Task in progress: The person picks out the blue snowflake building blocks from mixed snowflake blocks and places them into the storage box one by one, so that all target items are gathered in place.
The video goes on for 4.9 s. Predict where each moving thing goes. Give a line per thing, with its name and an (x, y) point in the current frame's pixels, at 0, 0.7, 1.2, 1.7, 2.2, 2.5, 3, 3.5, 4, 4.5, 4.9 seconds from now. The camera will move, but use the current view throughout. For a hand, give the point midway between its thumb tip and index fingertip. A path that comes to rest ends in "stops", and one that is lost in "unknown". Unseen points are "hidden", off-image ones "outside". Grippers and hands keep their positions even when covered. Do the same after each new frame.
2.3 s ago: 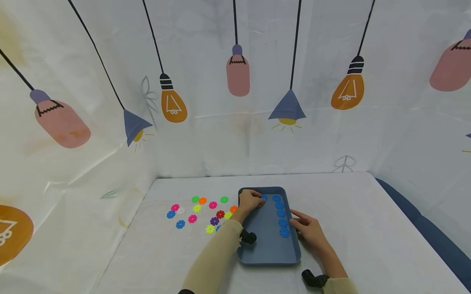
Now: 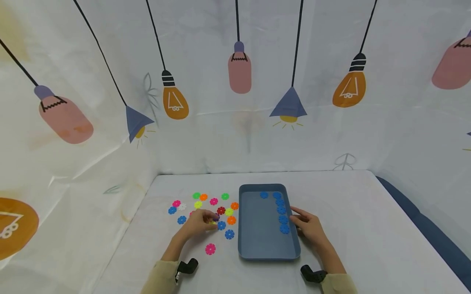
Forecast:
blue snowflake block: (222, 225) (222, 225) (222, 225) (225, 224) (228, 216) (233, 212) (244, 203) (256, 202) (262, 200) (265, 201) (266, 203)
left hand: (217, 227) (221, 228) (222, 229) (223, 226) (228, 217) (232, 212) (244, 203) (255, 200) (261, 200) (264, 201) (266, 203)

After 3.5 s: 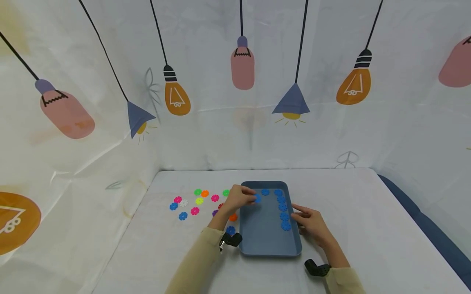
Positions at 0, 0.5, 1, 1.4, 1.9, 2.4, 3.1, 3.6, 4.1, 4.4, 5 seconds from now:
blue snowflake block: (258, 199) (263, 198) (266, 198) stops
left hand: (257, 198) (262, 197) (266, 199) (268, 201) (268, 201) (266, 201) (266, 201) (265, 193) (248, 198) (241, 209) (231, 229)

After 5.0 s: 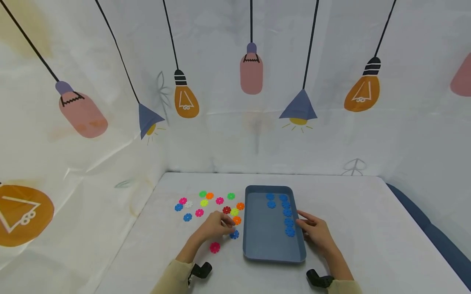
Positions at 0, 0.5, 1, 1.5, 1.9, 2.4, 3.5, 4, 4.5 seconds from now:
blue snowflake block: (235, 234) (235, 234) (235, 234) (235, 233) (236, 230) (237, 224) (261, 207) (268, 208) (272, 209)
left hand: (236, 232) (234, 237) (236, 239) (236, 238) (235, 232) (237, 226) (262, 207) (269, 208) (272, 207)

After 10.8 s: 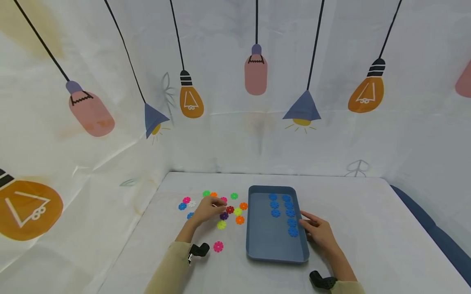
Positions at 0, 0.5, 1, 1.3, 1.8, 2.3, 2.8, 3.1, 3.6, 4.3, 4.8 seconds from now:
blue snowflake block: (190, 216) (190, 216) (190, 216) (190, 216) (190, 216) (191, 215) (191, 215) (194, 213) (205, 210) (223, 210) (237, 213)
left hand: (226, 209) (211, 212) (198, 212) (193, 215) (191, 218) (191, 220) (191, 216) (193, 214) (203, 211) (222, 211) (238, 213)

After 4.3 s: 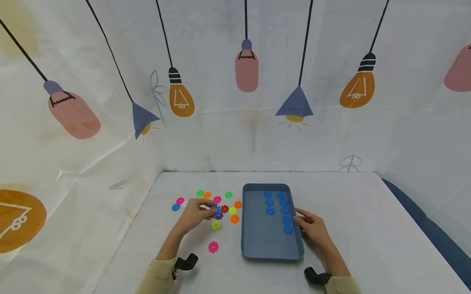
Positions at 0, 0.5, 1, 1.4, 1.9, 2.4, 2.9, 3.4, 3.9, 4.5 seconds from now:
blue snowflake block: (217, 211) (232, 213) (244, 210) (255, 210) (265, 210) (270, 210) (272, 214) (273, 217) stops
left hand: (217, 211) (233, 212) (246, 209) (256, 209) (266, 208) (273, 209) (274, 214) (274, 219) stops

